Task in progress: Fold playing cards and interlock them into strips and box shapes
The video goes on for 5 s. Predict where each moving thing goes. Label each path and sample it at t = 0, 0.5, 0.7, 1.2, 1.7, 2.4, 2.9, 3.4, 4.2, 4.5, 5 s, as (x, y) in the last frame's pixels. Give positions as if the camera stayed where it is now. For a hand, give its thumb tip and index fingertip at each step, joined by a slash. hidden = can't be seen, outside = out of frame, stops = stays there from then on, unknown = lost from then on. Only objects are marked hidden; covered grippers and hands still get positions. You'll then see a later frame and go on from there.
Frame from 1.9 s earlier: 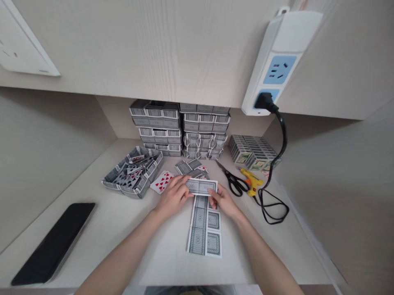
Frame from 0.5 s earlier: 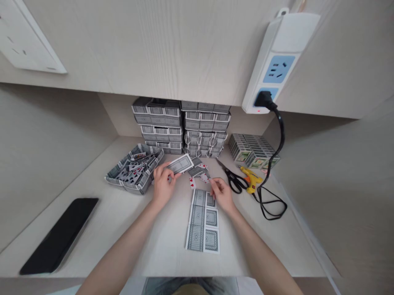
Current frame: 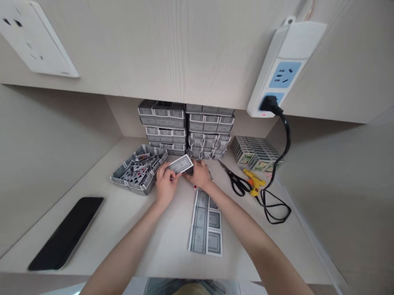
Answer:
narrow playing-card strip: (180, 165) (184, 167) (189, 171) (191, 173) (191, 174) (196, 181) (198, 183) (199, 184) (200, 186) stops
folded gray playing card: (203, 171) (206, 169) (212, 178) (210, 181) (210, 180) (212, 183) (212, 185) (210, 185) stops
left hand: (178, 175)/(175, 179) (181, 176)/(177, 181) (184, 179)/(180, 183) (186, 181)/(183, 185) (187, 181)/(183, 185) (190, 186)/(185, 190) (191, 189)/(186, 193) (193, 191)/(189, 194) (195, 192)/(191, 194) stops
right hand: (186, 175)/(190, 164) (204, 176)/(207, 160) (210, 184)/(210, 168) (212, 190)/(208, 171) (213, 190)/(208, 171) (203, 190)/(207, 175) (207, 193)/(207, 178) (205, 195)/(206, 179) stops

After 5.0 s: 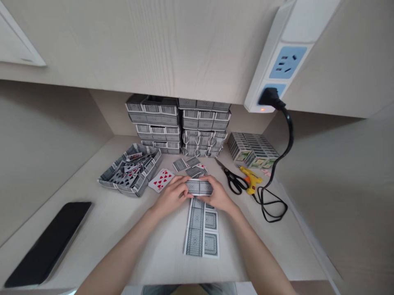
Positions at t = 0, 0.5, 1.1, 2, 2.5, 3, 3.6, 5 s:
narrow playing-card strip: (197, 187) (188, 170) (166, 156) (170, 157) (182, 167) (190, 175) (191, 176) (197, 180)
folded gray playing card: (205, 188) (195, 168) (172, 151) (176, 152) (190, 163) (197, 174) (199, 174) hidden
folded white-bordered playing card: hidden hidden hidden hidden (212, 172) (218, 172) (218, 173) (215, 179)
left hand: (191, 195)/(186, 197) (181, 181)/(176, 185) (165, 171)/(159, 177) (167, 172)/(160, 177) (175, 178)/(168, 182) (182, 185)/(175, 187) (183, 185)/(176, 188) (184, 189)/(180, 193)
right hand: (199, 197)/(200, 180) (202, 187)/(208, 168) (198, 181)/(200, 169) (168, 190)/(167, 188) (213, 175)/(214, 178) (216, 177)/(218, 177) (216, 178)/(216, 176) (211, 184)/(210, 190)

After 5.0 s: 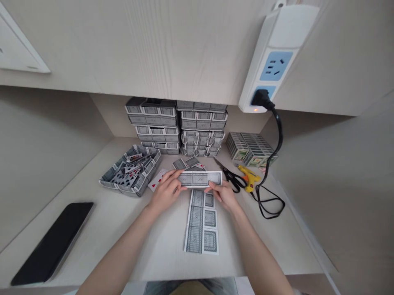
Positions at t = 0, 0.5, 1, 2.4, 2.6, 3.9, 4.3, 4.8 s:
narrow playing-card strip: (196, 179) (197, 178) (197, 178) (191, 172) (189, 170) (192, 174) (196, 177) (199, 182)
folded white-bordered playing card: (214, 178) (212, 177) (212, 177) (203, 171) (201, 169) hidden hidden hidden
folded gray playing card: hidden hidden hidden (215, 175) (216, 175) (215, 177) (217, 181) (218, 185)
left hand: (184, 187)/(180, 191) (184, 187)/(179, 191) (184, 186)/(179, 190) (178, 180)/(174, 184) (177, 179)/(173, 183) (179, 182)/(174, 185) (180, 185)/(174, 187) (181, 187)/(175, 189)
right hand: (210, 182)/(209, 189) (208, 181)/(206, 192) (209, 180)/(206, 191) (211, 182)/(220, 165) (212, 182)/(220, 166) (211, 183)/(217, 167) (208, 188)/(213, 171) (212, 192)/(213, 177)

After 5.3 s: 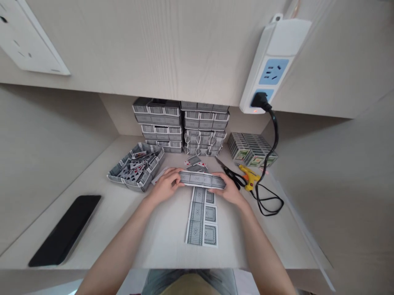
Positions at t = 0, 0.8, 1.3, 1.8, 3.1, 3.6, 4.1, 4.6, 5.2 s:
narrow playing-card strip: (200, 179) (201, 182) (202, 184) (203, 187) (210, 194) (211, 196) (209, 196) (208, 197) (206, 199)
wide interlocked playing-card panel: (203, 216) (203, 216) (203, 216) (203, 216) (191, 196) (188, 200) (184, 195) (184, 197) (184, 203)
left hand: (182, 183)/(177, 186) (186, 187)/(182, 189) (189, 189)/(184, 191) (197, 193)/(195, 195) (184, 176)/(184, 175) (177, 174)/(180, 178) (174, 170)/(177, 174) (179, 173)/(180, 176) (186, 178)/(186, 179)
right hand: (211, 191)/(212, 176) (208, 194)/(209, 178) (207, 194)/(209, 178) (202, 199)/(202, 179) (209, 182)/(213, 178) (213, 182)/(215, 175) (210, 181)/(212, 175) (208, 181)/(210, 176) (208, 182)/(207, 183)

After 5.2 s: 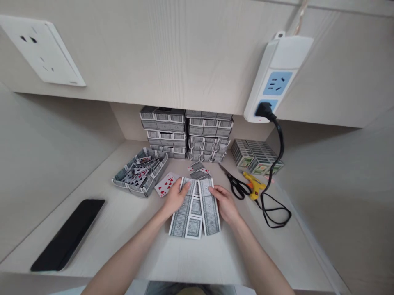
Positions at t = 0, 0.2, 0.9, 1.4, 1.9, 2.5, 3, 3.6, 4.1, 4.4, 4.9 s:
narrow playing-card strip: (209, 206) (210, 206) (211, 207) (211, 207) (216, 214) (216, 214) (216, 214) (215, 211) (216, 208) (218, 230) (218, 230)
wide interlocked playing-card panel: (187, 210) (188, 210) (187, 212) (187, 211) (189, 209) (191, 215) (190, 212) (191, 199) (192, 197) (187, 189) (189, 187)
left hand: (190, 184)/(189, 186) (196, 192)/(194, 181) (196, 190)/(194, 184) (195, 188)/(194, 185) (193, 185)/(192, 185) (201, 195)/(197, 189) (198, 192)/(196, 188) (188, 182)/(184, 177) (182, 179)/(176, 170) (175, 176)/(167, 169) (175, 177)/(168, 171)
right hand: (211, 189)/(210, 191) (211, 191)/(208, 190) (209, 191)/(208, 190) (210, 190)/(209, 191) (209, 189)/(208, 187) (203, 197)/(209, 199) (207, 192)/(208, 196) (207, 202)/(216, 188) (214, 187)/(213, 186) (215, 186)/(217, 183) (196, 204)/(196, 218)

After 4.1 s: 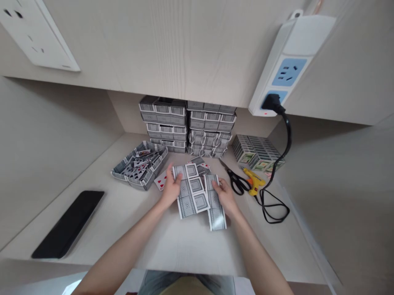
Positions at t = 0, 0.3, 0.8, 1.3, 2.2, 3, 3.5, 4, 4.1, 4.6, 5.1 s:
narrow playing-card strip: (215, 202) (216, 224) (216, 224) (216, 224) (217, 205) (211, 193) stops
wide interlocked playing-card panel: (191, 191) (187, 184) (189, 182) (190, 179) (189, 186) (190, 189) (191, 191) stops
left hand: (181, 173)/(175, 164) (174, 170)/(167, 163) (175, 171)/(168, 165) (184, 175)/(164, 163) (182, 175)/(168, 160) (182, 175)/(175, 161) (184, 177)/(179, 164) stops
right hand: (214, 182)/(213, 181) (215, 181)/(216, 178) (195, 198)/(195, 212) (197, 196)/(197, 208) (209, 196)/(211, 189) (213, 180)/(213, 177) stops

